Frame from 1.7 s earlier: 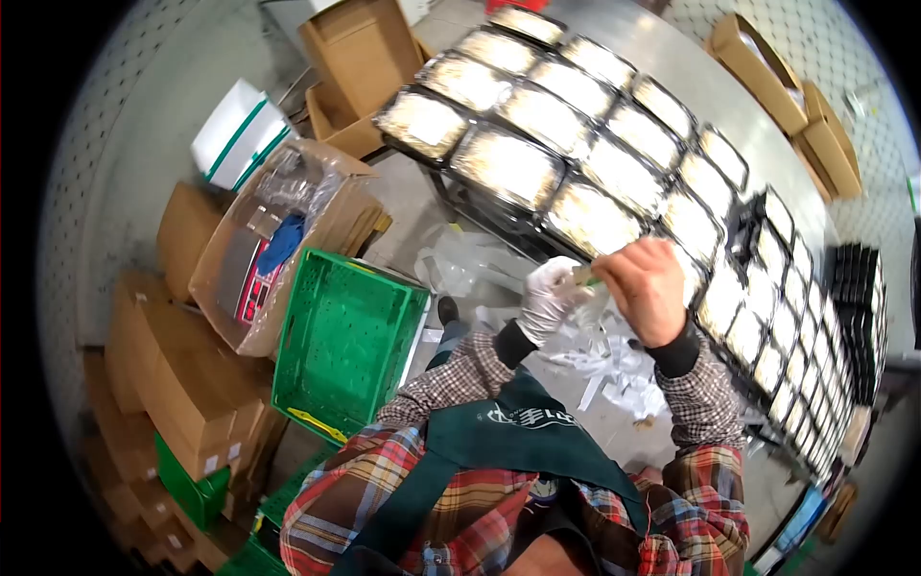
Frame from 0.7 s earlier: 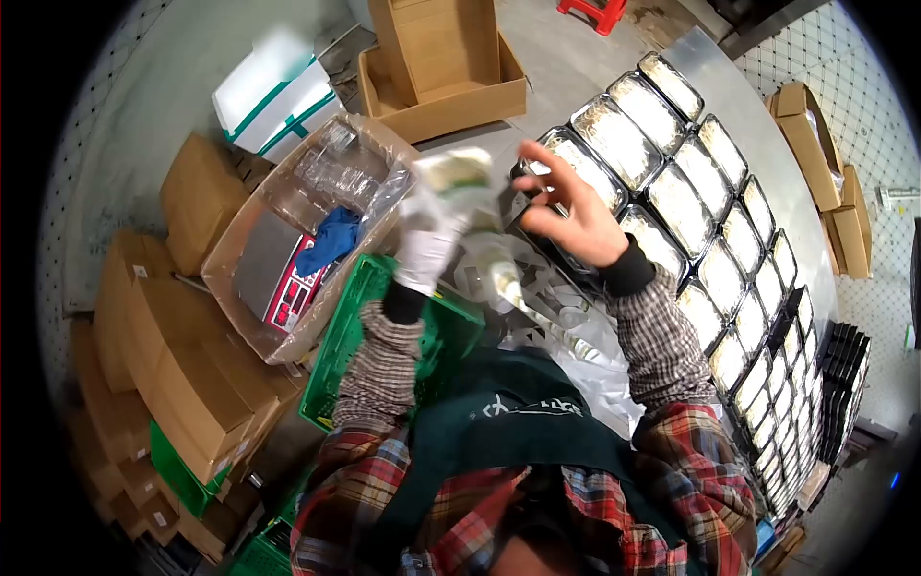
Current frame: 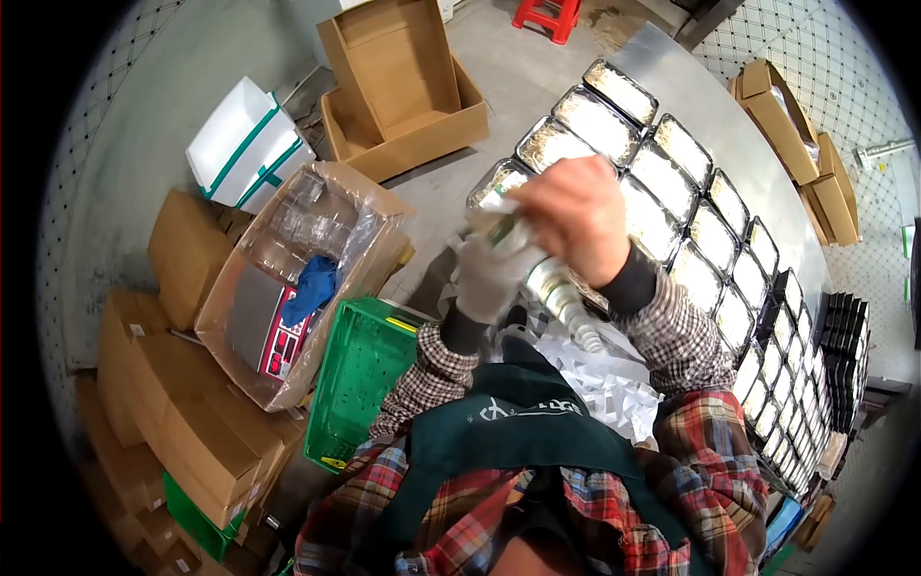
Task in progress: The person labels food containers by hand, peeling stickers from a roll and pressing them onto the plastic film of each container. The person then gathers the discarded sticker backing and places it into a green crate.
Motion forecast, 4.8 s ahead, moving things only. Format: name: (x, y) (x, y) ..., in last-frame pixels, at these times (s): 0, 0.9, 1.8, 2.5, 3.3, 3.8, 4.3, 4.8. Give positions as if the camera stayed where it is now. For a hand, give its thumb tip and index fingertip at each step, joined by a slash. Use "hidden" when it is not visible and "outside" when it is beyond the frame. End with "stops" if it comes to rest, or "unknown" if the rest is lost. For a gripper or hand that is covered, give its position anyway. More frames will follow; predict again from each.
strip of green and white labels: (530, 259) (271, 261) (600, 211) (593, 176) (600, 160) (668, 223) (674, 208) (645, 209)
left hand: (533, 239)/(527, 234) (176, 219)/(171, 215) (567, 252)/(566, 224) (595, 180)/(588, 163) (598, 176)/(587, 160) (676, 170)/(671, 171) (672, 212)/(659, 204) (647, 218)/(637, 220)
right hand: (534, 211)/(520, 196) (460, 265)/(505, 209) (669, 151)/(670, 140) (614, 165)/(611, 145) (613, 94)/(633, 81) (715, 143)/(719, 133) (705, 144)/(700, 143) (683, 154)/(717, 142)

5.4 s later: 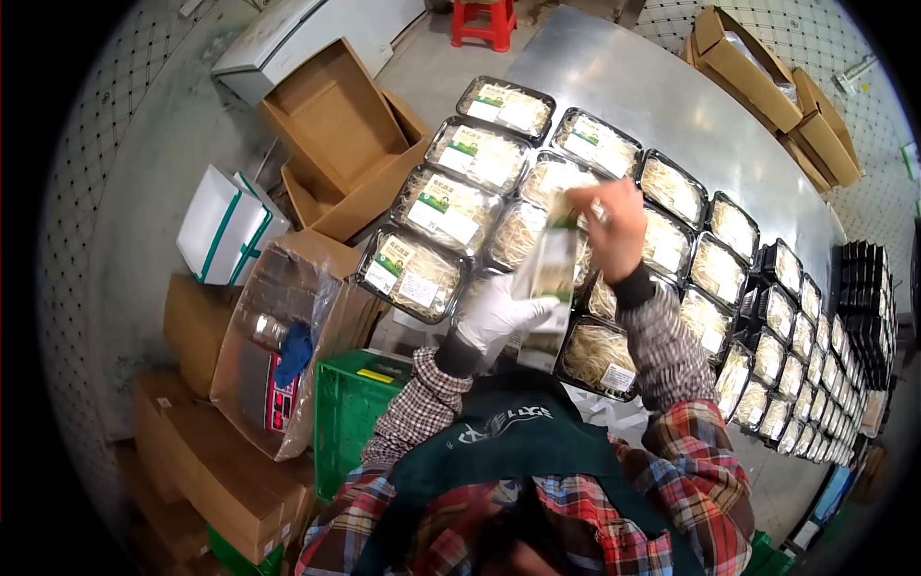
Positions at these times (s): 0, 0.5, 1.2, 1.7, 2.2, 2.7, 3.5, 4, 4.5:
strip of green and white labels: (548, 281) (508, 294) (481, 367) (462, 384) (439, 390) (480, 431) (547, 421) (491, 441) (563, 398)
green and white sticker: hidden (515, 264) (523, 246) stops
left hand: (554, 302)/(555, 285) (496, 332)/(499, 315) (468, 397)/(472, 389) (470, 385)/(466, 376) (438, 418)/(436, 407) (489, 429)/(488, 419) (524, 410)/(537, 401) (494, 442)/(494, 437) (551, 400)/(555, 379)
right hand: (579, 204)/(576, 192) (539, 247)/(531, 219) (519, 237)/(541, 225) (488, 392)/(485, 383) (488, 311)/(508, 293) (509, 438)/(504, 432) (566, 428)/(581, 369) (515, 446)/(510, 436) (715, 309)/(712, 302)

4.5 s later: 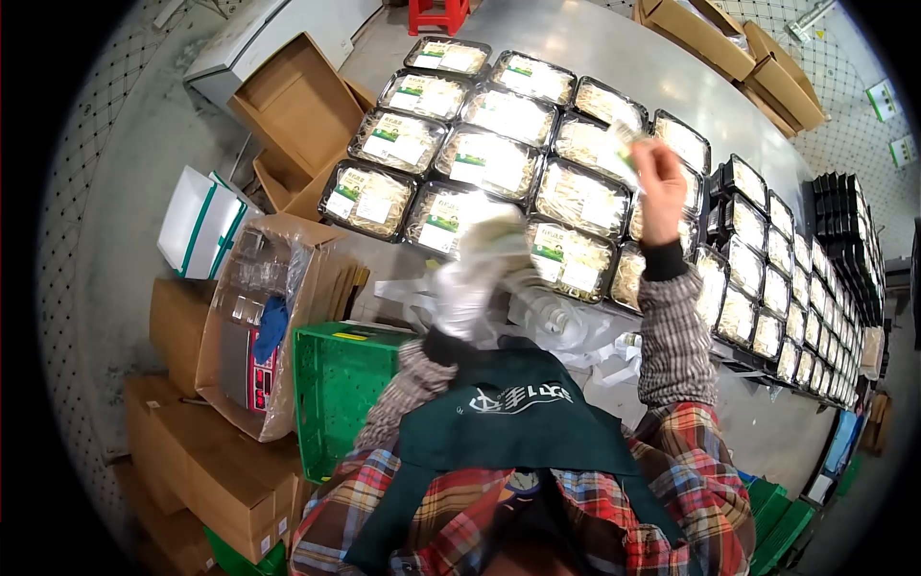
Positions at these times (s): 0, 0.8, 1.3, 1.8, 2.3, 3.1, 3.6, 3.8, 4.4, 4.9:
strip of green and white labels: (504, 252) (549, 199) (584, 197) (331, 290) (555, 206) (498, 243) (488, 195) (484, 189) (486, 183) (459, 233)
green and white sticker: (469, 161) (469, 161) (469, 161) (469, 161) (469, 161) (469, 161) (467, 159) (466, 159) (469, 125) (465, 154)
green and white sticker: (623, 151) (582, 182) (565, 195) stops
left hand: (491, 252)/(493, 235) (546, 208)/(494, 156) (563, 225)/(558, 215) (334, 297)/(350, 301) (532, 175)/(524, 174) (481, 261)/(479, 247) (462, 209)/(465, 202) (461, 204)/(464, 201) (465, 201)/(457, 201) (448, 255)/(450, 257)
right hand: (640, 148)/(636, 143) (582, 201)/(578, 184) (638, 121)/(638, 112) (580, 157)/(597, 124) (571, 156)/(567, 149) (536, 115)/(535, 114) (467, 141)/(470, 139) (463, 137)/(465, 134) (469, 96)/(470, 92) (465, 156)/(468, 125)

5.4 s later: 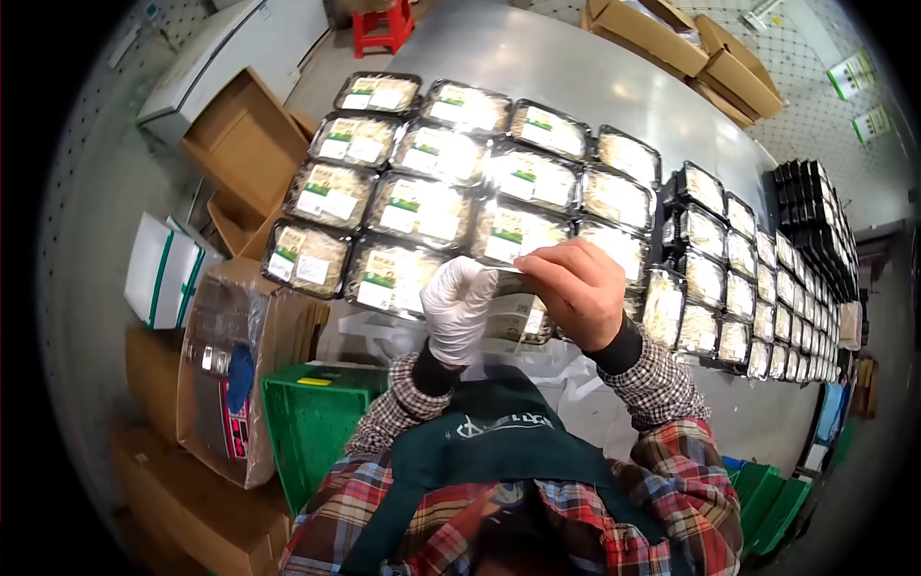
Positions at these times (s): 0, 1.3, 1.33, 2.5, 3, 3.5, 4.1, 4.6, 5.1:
strip of green and white labels: (511, 291) (553, 311) (549, 316) (662, 351) (514, 411) (564, 448) (580, 408) (467, 433) (579, 459)
green and white sticker: hidden hidden hidden hidden hidden hidden (697, 378) (639, 331) (639, 331)
left hand: (496, 280)/(495, 272) (533, 313)/(528, 294) (522, 317)/(517, 298) (645, 357)/(634, 343) (508, 419)/(488, 394) (572, 452)/(536, 463) (580, 420)/(574, 417) (451, 450)/(445, 438) (574, 468)/(572, 445)
right hand: (534, 272)/(529, 264) (633, 347)/(625, 346) (649, 322)/(642, 318) (704, 334)/(706, 333) (599, 268)/(622, 233) (588, 442)/(594, 429) (708, 350)/(705, 342) (558, 431)/(572, 407) (613, 469)/(618, 435)

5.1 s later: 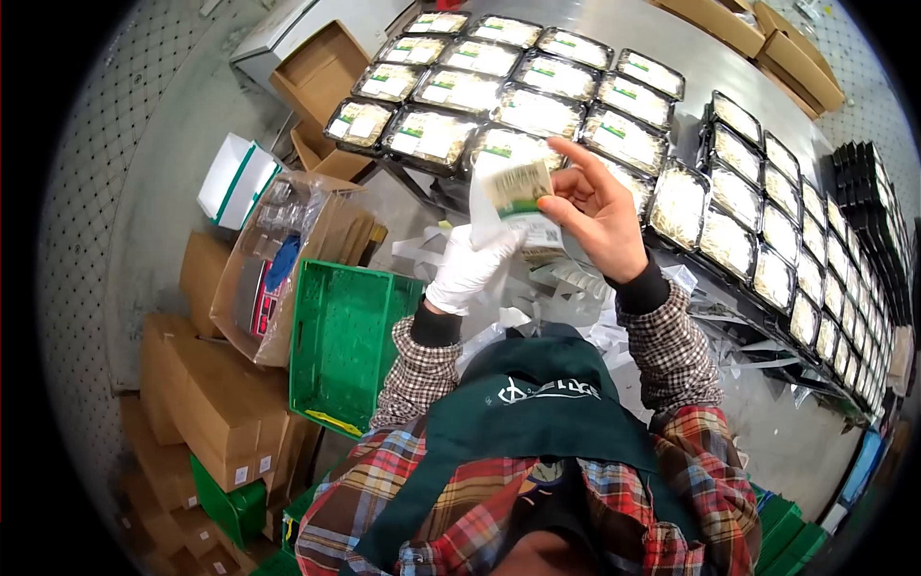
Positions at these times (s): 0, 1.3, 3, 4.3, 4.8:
strip of green and white labels: (515, 202) (652, 238) (762, 267) (808, 239) (777, 261)
green and white sticker: hidden hidden hidden (826, 237) (797, 253)
left hand: (518, 236)/(523, 216) (650, 255)/(644, 249) (717, 232)/(717, 237) (770, 246)/(749, 200) (788, 268)/(794, 257)
right hand: (546, 204)/(546, 152) (673, 202)/(676, 173) (803, 304)/(811, 298) (840, 245)/(839, 231) (813, 239)/(812, 240)

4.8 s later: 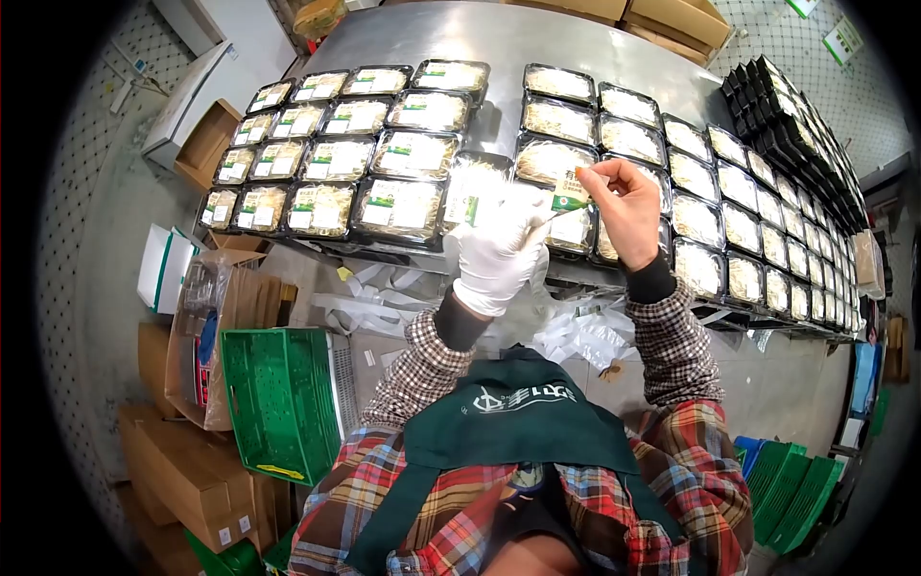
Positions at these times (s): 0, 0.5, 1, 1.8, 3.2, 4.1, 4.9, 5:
strip of green and white labels: (518, 223) (520, 240) (479, 272) (454, 258) (493, 225) (524, 236) (477, 227) hidden
green and white sticker: (568, 202) (564, 192) (535, 209) stops
green and white sticker: hidden hidden hidden hidden (505, 222) (539, 157) (546, 144) (546, 144)
green and white sticker: hidden hidden hidden hidden hidden hidden (559, 169) (574, 103)
left hand: (543, 226)/(546, 210) (538, 266)/(566, 247) (456, 276)/(453, 266) (433, 265)/(430, 258) (499, 234)/(490, 202) (508, 255)/(520, 231) (458, 206)/(432, 171) (451, 211)/(423, 182)
right hand: (583, 175)/(588, 176) (584, 161)/(581, 165) (539, 202)/(547, 195) (544, 210)/(567, 186) (536, 235)/(537, 230) (543, 153)/(553, 144) (574, 164)/(576, 165) (585, 103)/(583, 115)

